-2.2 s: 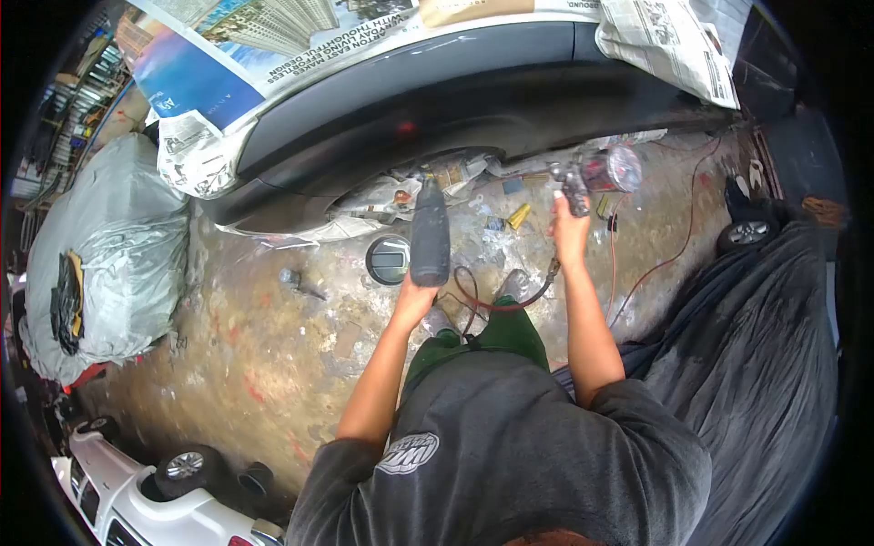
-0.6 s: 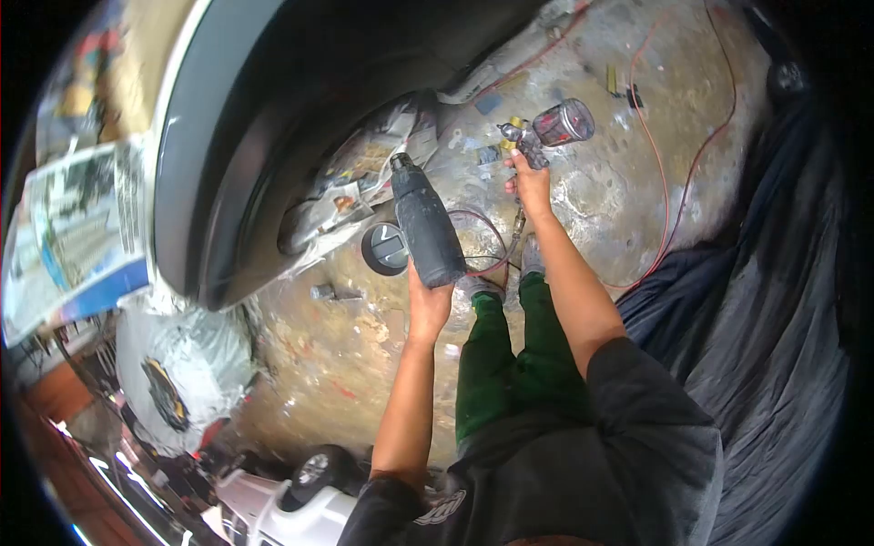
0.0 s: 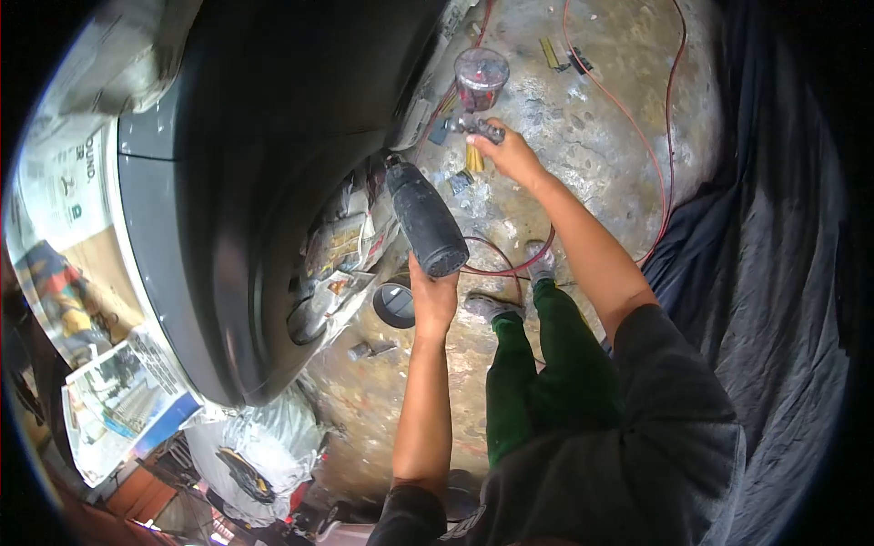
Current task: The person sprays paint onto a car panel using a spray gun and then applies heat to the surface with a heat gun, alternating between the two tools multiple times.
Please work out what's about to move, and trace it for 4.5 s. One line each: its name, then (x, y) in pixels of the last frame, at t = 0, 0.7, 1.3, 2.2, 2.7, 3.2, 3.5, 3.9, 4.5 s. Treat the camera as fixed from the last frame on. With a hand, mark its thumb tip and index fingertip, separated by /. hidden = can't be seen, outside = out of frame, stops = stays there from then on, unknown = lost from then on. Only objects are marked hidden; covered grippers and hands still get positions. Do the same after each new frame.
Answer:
dark gray heat gun: (426, 221) (434, 216) (434, 259) (382, 372) (392, 372) (358, 404) (353, 442) (358, 443) (357, 398)
paint spray gun with cup: (477, 117) (495, 108) (477, 142) (337, 301) (424, 72) (259, 230) (256, 397) (298, 435) (538, 367)
red air hose: (513, 270) (544, 266) (561, 296) (496, 434) (549, 371) (493, 397) (427, 452) (406, 476) (488, 438)
left hand: (454, 260)/(430, 239) (464, 258)/(434, 237) (467, 299)/(438, 278) (428, 404)/(410, 388) (432, 405)/(403, 380) (400, 426)/(382, 407) (385, 456)/(379, 443) (389, 455)/(387, 449) (398, 413)/(379, 400)
right hand: (469, 137)/(483, 122) (497, 135)/(509, 116) (491, 186)/(496, 159) (368, 350)/(375, 320) (429, 164)/(454, 138) (293, 274)/(325, 250) (282, 416)/(285, 391) (315, 453)/(309, 427) (511, 387)/(525, 363)

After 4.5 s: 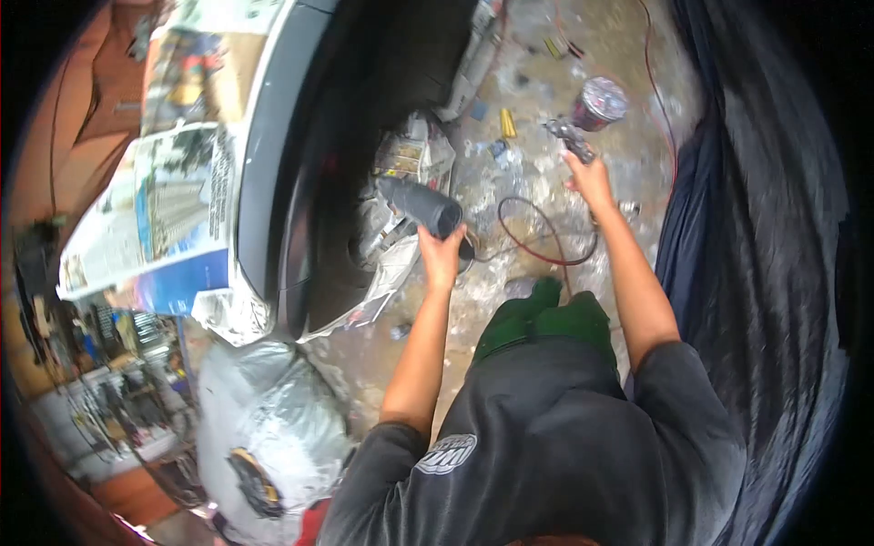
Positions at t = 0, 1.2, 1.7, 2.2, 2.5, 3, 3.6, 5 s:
dark gray heat gun: (421, 206) (403, 263) (444, 209) (420, 218) (375, 273) (381, 166) (412, 33) (502, 85)
paint spray gun with cup: (576, 130) (647, 350) (649, 349) (651, 347) (652, 345) (664, 328) (657, 219) (548, 50)
red air hose: (559, 262) (609, 322) (610, 324) (610, 324) (612, 330) (624, 308) (602, 236) (574, 99)
left hand: (461, 226)/(441, 217) (430, 264)/(416, 264) (469, 228)/(448, 221) (450, 228)/(433, 218) (408, 270)/(390, 270) (422, 178)/(399, 171) (444, 60)/(422, 51) (518, 104)/(504, 95)
right hand: (562, 152)/(568, 144) (633, 361)/(640, 351) (637, 358)/(643, 350) (638, 355)/(646, 344) (640, 356)/(644, 349) (652, 346)/(656, 343) (643, 246)/(651, 239) (548, 55)/(552, 59)

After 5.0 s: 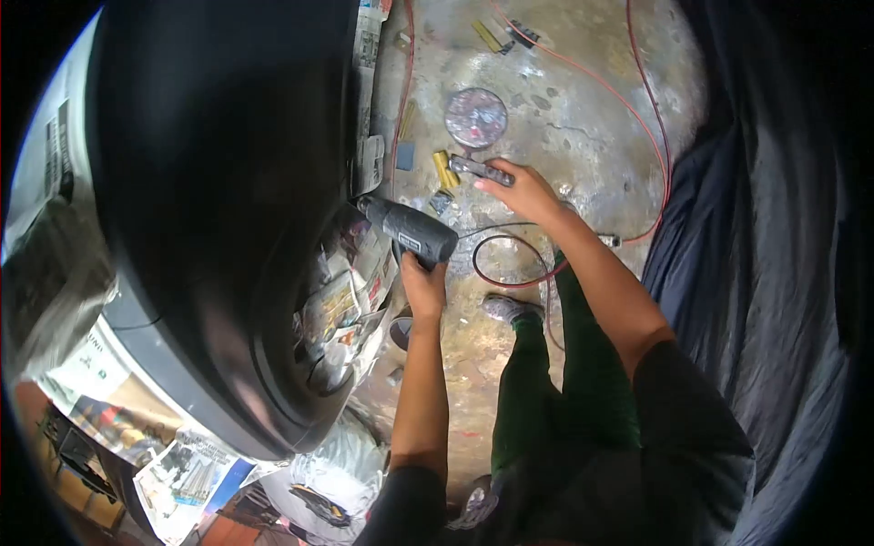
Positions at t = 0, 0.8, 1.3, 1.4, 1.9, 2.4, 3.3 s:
dark gray heat gun: (414, 231) (410, 251) (416, 228) (419, 221) (410, 261) (425, 181) (433, 220)
paint spray gun with cup: (477, 157) (404, 154) (414, 119) (425, 94) (411, 188) (442, 93) (419, 121)
red air hose: (523, 284) (481, 239) (489, 226) (487, 217) (483, 260) (486, 221) (484, 244)
left hand: (443, 262)/(419, 251) (442, 275)/(420, 266) (441, 258)/(423, 251) (444, 253)/(424, 245) (438, 287)/(415, 278) (427, 214)/(420, 203) (445, 253)/(428, 238)
right hand: (478, 185)/(486, 164) (412, 172)/(422, 160) (415, 140)/(425, 126) (422, 117)/(433, 104) (422, 207)/(427, 189) (439, 117)/(451, 101) (419, 150)/(430, 127)

